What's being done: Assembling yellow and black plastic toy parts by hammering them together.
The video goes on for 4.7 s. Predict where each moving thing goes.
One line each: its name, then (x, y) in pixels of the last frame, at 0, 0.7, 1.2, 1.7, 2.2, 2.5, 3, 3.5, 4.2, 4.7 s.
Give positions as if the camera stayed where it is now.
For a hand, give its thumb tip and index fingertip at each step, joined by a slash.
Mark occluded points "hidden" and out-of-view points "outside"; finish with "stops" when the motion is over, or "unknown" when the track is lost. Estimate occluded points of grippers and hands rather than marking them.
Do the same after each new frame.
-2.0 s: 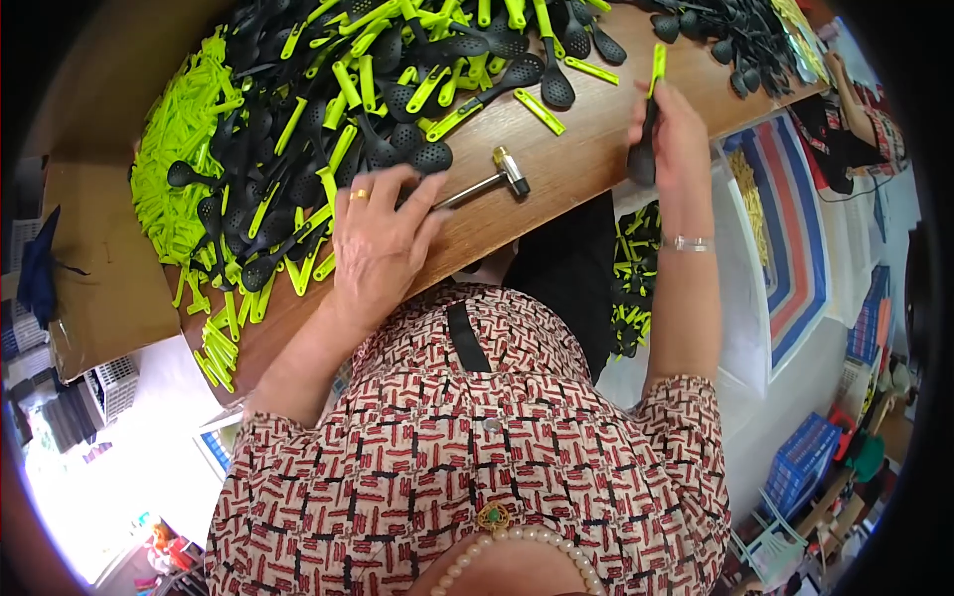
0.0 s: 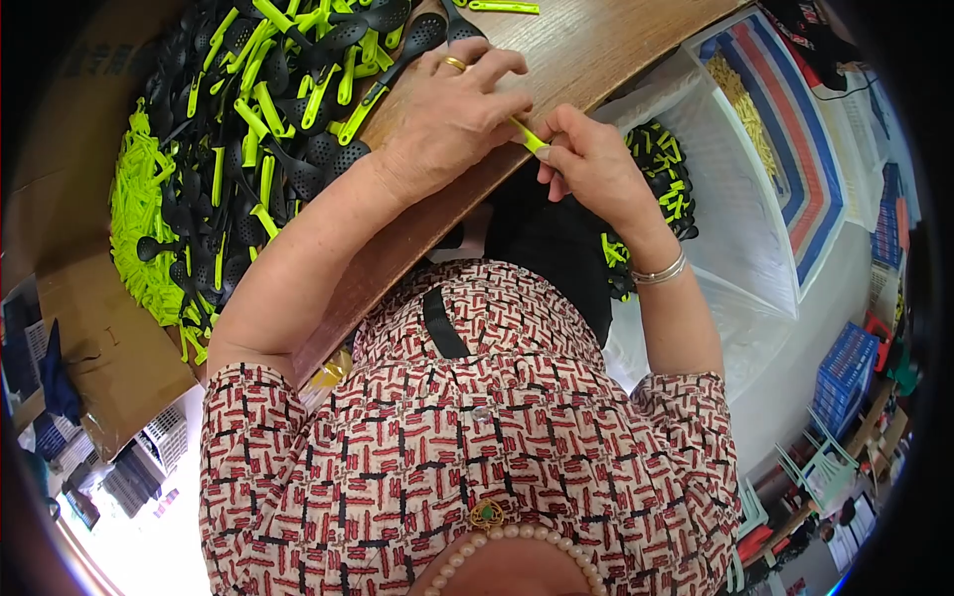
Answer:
small metal hammer with black grip: hidden (409, 171) (408, 172) (473, 142) (456, 114) (410, 130) (433, 137) (417, 150) (397, 165) (473, 155)
black toy spoon with yellow-green handle: (549, 155) (569, 135) (568, 151) (556, 147) (558, 147) (568, 153) (619, 165) hidden hidden hidden
yellow-green handle cover: (528, 137) (537, 115) (533, 116) (525, 112) (525, 113) (537, 115) (588, 129) hidden hidden hidden
black toy spoon with yellow-green handle: (453, 15) (453, 15) (453, 15) (453, 15) (453, 15) (453, 15) (453, 15) (480, 7) (567, 160) (548, 159)
left hand: (515, 123)/(520, 107) (519, 107)/(519, 94) (427, 182)/(406, 142) (438, 177)/(439, 161) (434, 149)/(432, 127) (392, 162)/(383, 148) (430, 88)/(420, 74) (479, 77)/(445, 70) (369, 200)/(361, 183) (437, 182)/(438, 173)
right hand: (539, 150)/(537, 143) (564, 133)/(574, 154) (564, 147)/(563, 169) (551, 143)/(548, 162) (553, 146)/(553, 164) (569, 148)/(564, 164) (617, 163)/(610, 172) (528, 49)/(538, 49) (566, 163)/(562, 180) (548, 157)/(546, 181)

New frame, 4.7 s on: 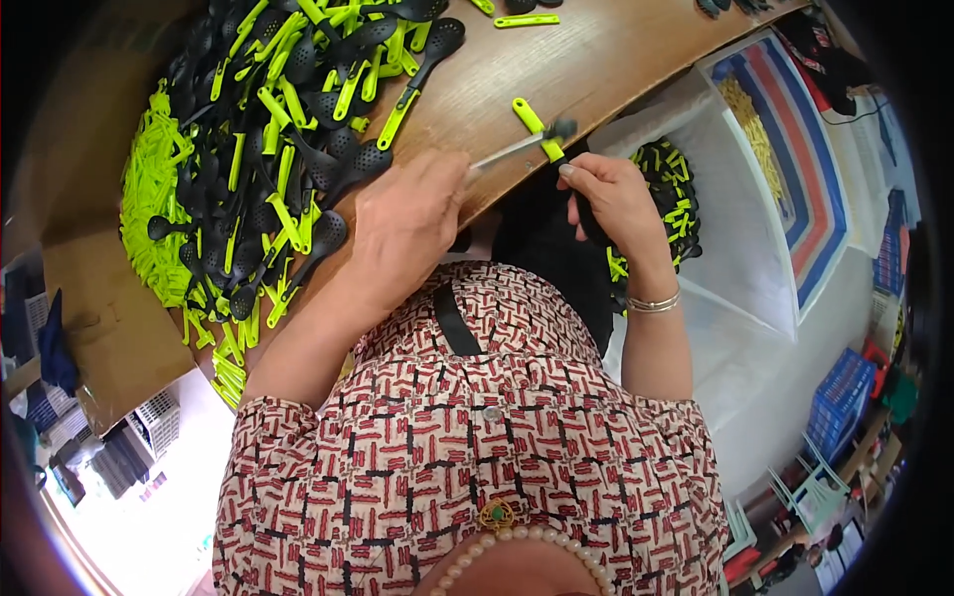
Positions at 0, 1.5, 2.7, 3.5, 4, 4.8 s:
small metal hammer with black grip: (492, 158) (439, 204) (468, 118) (438, 163) (506, 158) (470, 155)
black toy spoon with yellow-green handle: hidden (575, 16) (578, 160) hidden hidden hidden
black toy spoon with yellow-green handle: hidden hidden hidden (565, 18) (585, 154) hidden
left hand: (456, 181)/(458, 172) (424, 222)/(410, 195) (430, 156)/(442, 120) (421, 224)/(421, 187) (470, 193)/(489, 150) (438, 201)/(446, 161)
right hand: (563, 165)/(560, 188) (577, 42)/(568, 49) (601, 180)/(587, 198) (571, 28)/(579, 33) (594, 168)/(581, 178) (610, 38)/(615, 31)

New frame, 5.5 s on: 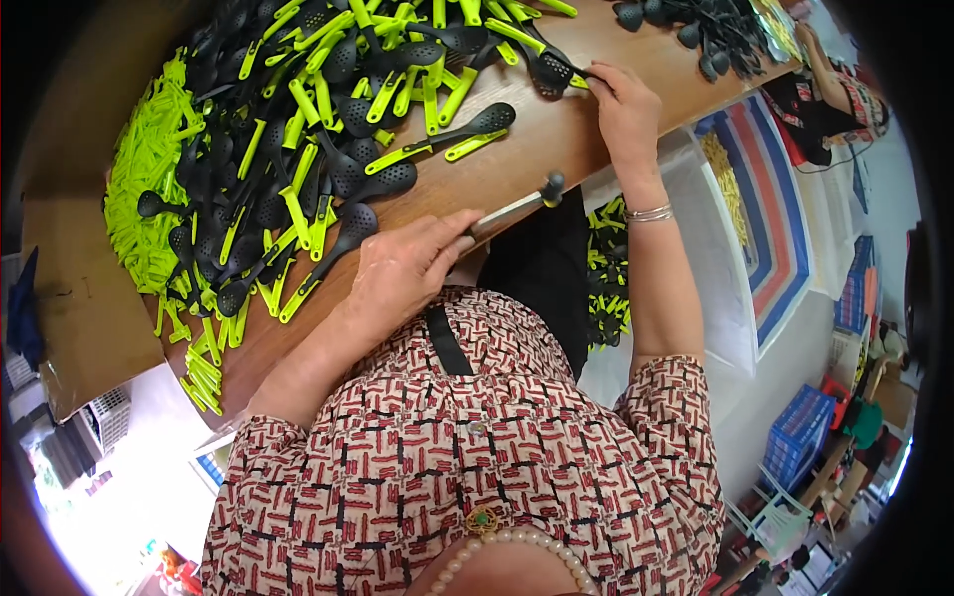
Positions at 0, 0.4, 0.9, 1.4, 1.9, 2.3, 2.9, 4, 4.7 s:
small metal hammer with black grip: (492, 218) (456, 145) (514, 169) (488, 172) (540, 182) (480, 160) (548, 182) (462, 183) (473, 193)
black toy spoon with yellow-green handle: (558, 58) (583, 168) (581, 198) (583, 199) (581, 198) (582, 200) (580, 202) (597, 204) hidden
left hand: (460, 243)/(470, 213) (428, 187)/(437, 151) (457, 219)/(489, 180) (444, 213)/(477, 174) (477, 227)/(516, 187) (442, 206)/(458, 171) (483, 226)/(512, 191) (428, 215)/(442, 184) (437, 223)/(450, 192)
right hand: (590, 82)/(590, 68) (622, 205)/(616, 186) (610, 243)/(608, 222) (612, 245)/(609, 226) (608, 244)/(606, 224) (603, 242)/(606, 228) (602, 243)/(604, 230) (619, 244)/(615, 231) (543, 61)/(558, 54)

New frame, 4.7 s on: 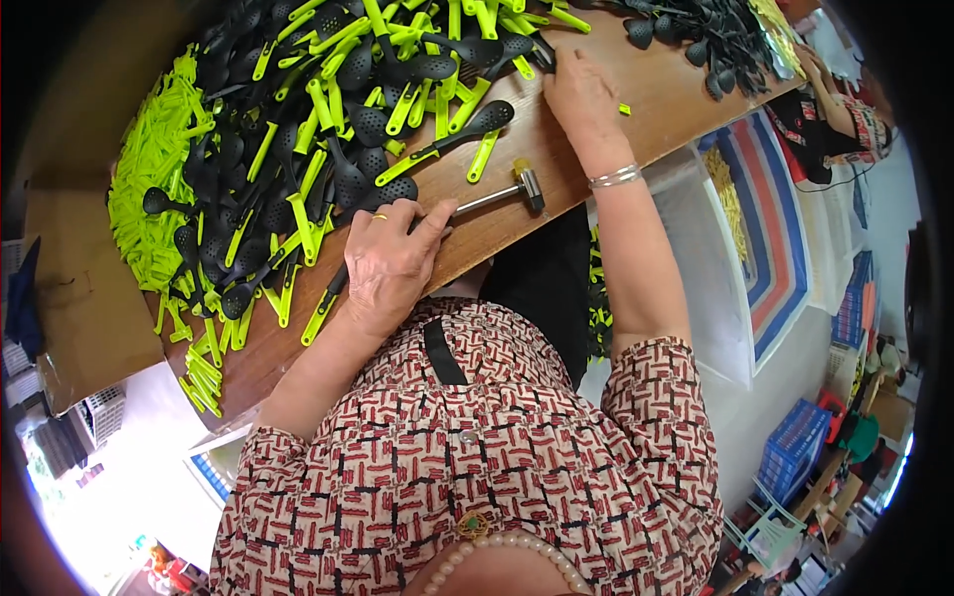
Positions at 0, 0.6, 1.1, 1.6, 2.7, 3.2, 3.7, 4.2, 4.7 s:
small metal hammer with black grip: (474, 204) (472, 197) (519, 232) (482, 183) (465, 197) (466, 195) (472, 193) (471, 207) (523, 208)
black toy spoon with yellow-green handle: (543, 52) (642, 134) (556, 215) (557, 215) (568, 231) (589, 232) (637, 230) hidden hidden
black toy spoon with yellow-green handle: hidden (582, 122) (582, 122) (582, 122) (582, 122) (582, 122) (582, 122) (575, 140) (574, 222)
left hand: (437, 232)/(451, 202) (429, 228)/(442, 201) (457, 256)/(483, 223) (431, 215)/(450, 183) (435, 236)/(439, 207) (431, 234)/(436, 205) (435, 241)/(441, 211) (438, 250)/(443, 217) (465, 238)/(492, 204)
right hand: (546, 73)/(560, 67) (642, 176)/(632, 156) (577, 247)/(562, 223) (576, 248)/(562, 223) (587, 262)/(573, 238) (607, 262)/(584, 239) (657, 239)/(670, 226) (555, 153)/(563, 149) (578, 249)/(574, 214)

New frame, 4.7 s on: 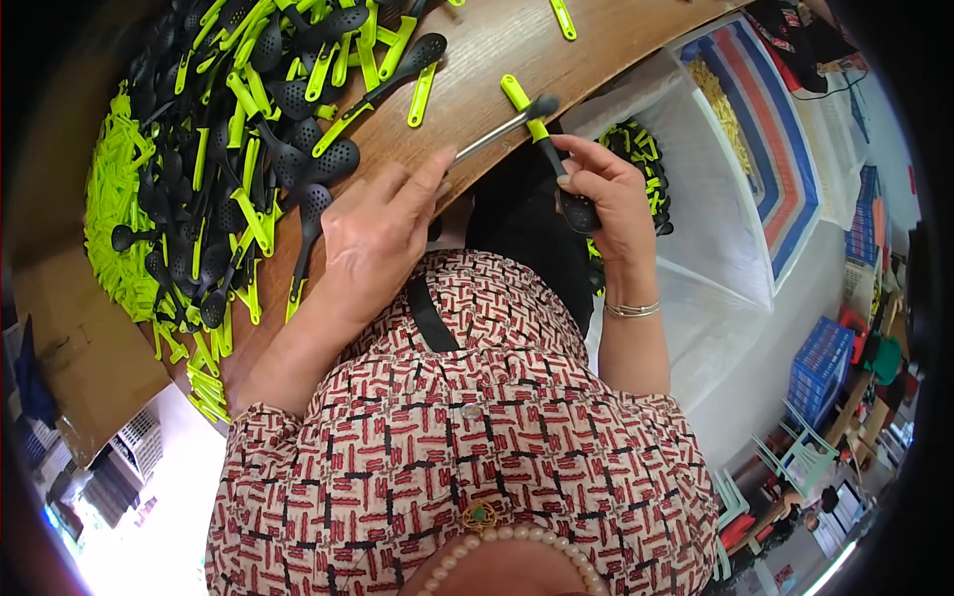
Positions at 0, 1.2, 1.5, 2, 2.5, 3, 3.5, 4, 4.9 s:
small metal hammer with black grip: (477, 145) (425, 135) (423, 154) (478, 136) stops
black toy spoon with yellow-green handle: (549, 150) (580, 131) (586, 142) (572, 144) (569, 141) (567, 139) (564, 135) (567, 132) (563, 122)
yellow-green handle cover: hidden (593, 70) (593, 70) (587, 70) (586, 78) (589, 99) (564, 93) (537, 103) (535, 100)
left hand: (428, 191)/(447, 147) (384, 190)/(398, 148) (390, 181)/(397, 138) (545, 62)/(552, 49) (558, 66)/(564, 59) (531, 78)/(551, 77) (503, 85)/(524, 74) (505, 87)/(510, 79) (510, 84)/(515, 72)
right hand: (563, 180)/(552, 142) (597, 159)/(591, 139) (603, 165)/(595, 148) (585, 164)/(575, 147) (580, 162)/(571, 144) (579, 158)/(569, 140) (576, 153)/(566, 136) (574, 145)/(562, 129) (580, 151)/(558, 115)

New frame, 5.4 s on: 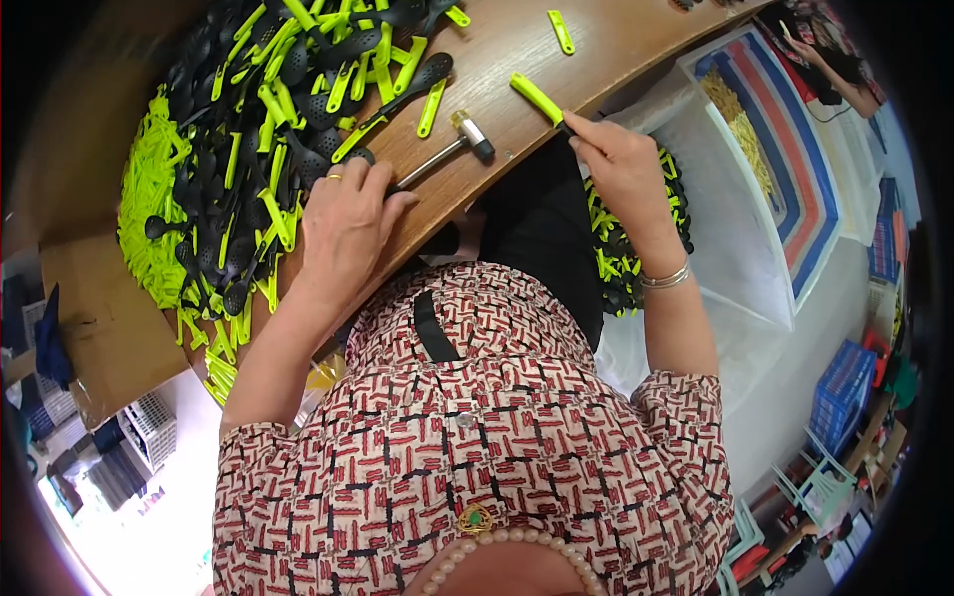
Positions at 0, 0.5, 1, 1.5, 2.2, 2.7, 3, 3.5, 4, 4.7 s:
small metal hammer with black grip: (420, 170) (487, 108) (469, 88) (483, 120) (483, 117) (510, 160) (483, 108) (475, 105) (495, 126) (390, 132)
black toy spoon with yellow-green handle: (568, 128) (552, 121) (559, 127) (574, 159) (575, 148) (570, 146) (570, 148) (572, 145) (571, 145) (566, 183)
yellow-green handle cover: (537, 98) (523, 88) (529, 96) (549, 129) (546, 115) (540, 113) (543, 115) (543, 112) (543, 113) (532, 138)
left hand: (402, 195)/(386, 175) (458, 138)/(459, 125) (449, 119)/(446, 112) (457, 152)/(454, 143) (465, 153)/(478, 145) (479, 188)/(484, 165) (456, 152)/(459, 127) (445, 151)/(453, 125) (461, 171)/(468, 154) (482, 159)/(482, 110)
right hand: (574, 140)/(568, 116) (556, 129)/(554, 118) (566, 136)/(557, 114) (583, 179)/(570, 149) (584, 161)/(582, 134) (576, 164)/(574, 139) (579, 166)/(568, 134) (584, 159)/(567, 136) (585, 161)/(567, 137) (574, 201)/(555, 166)

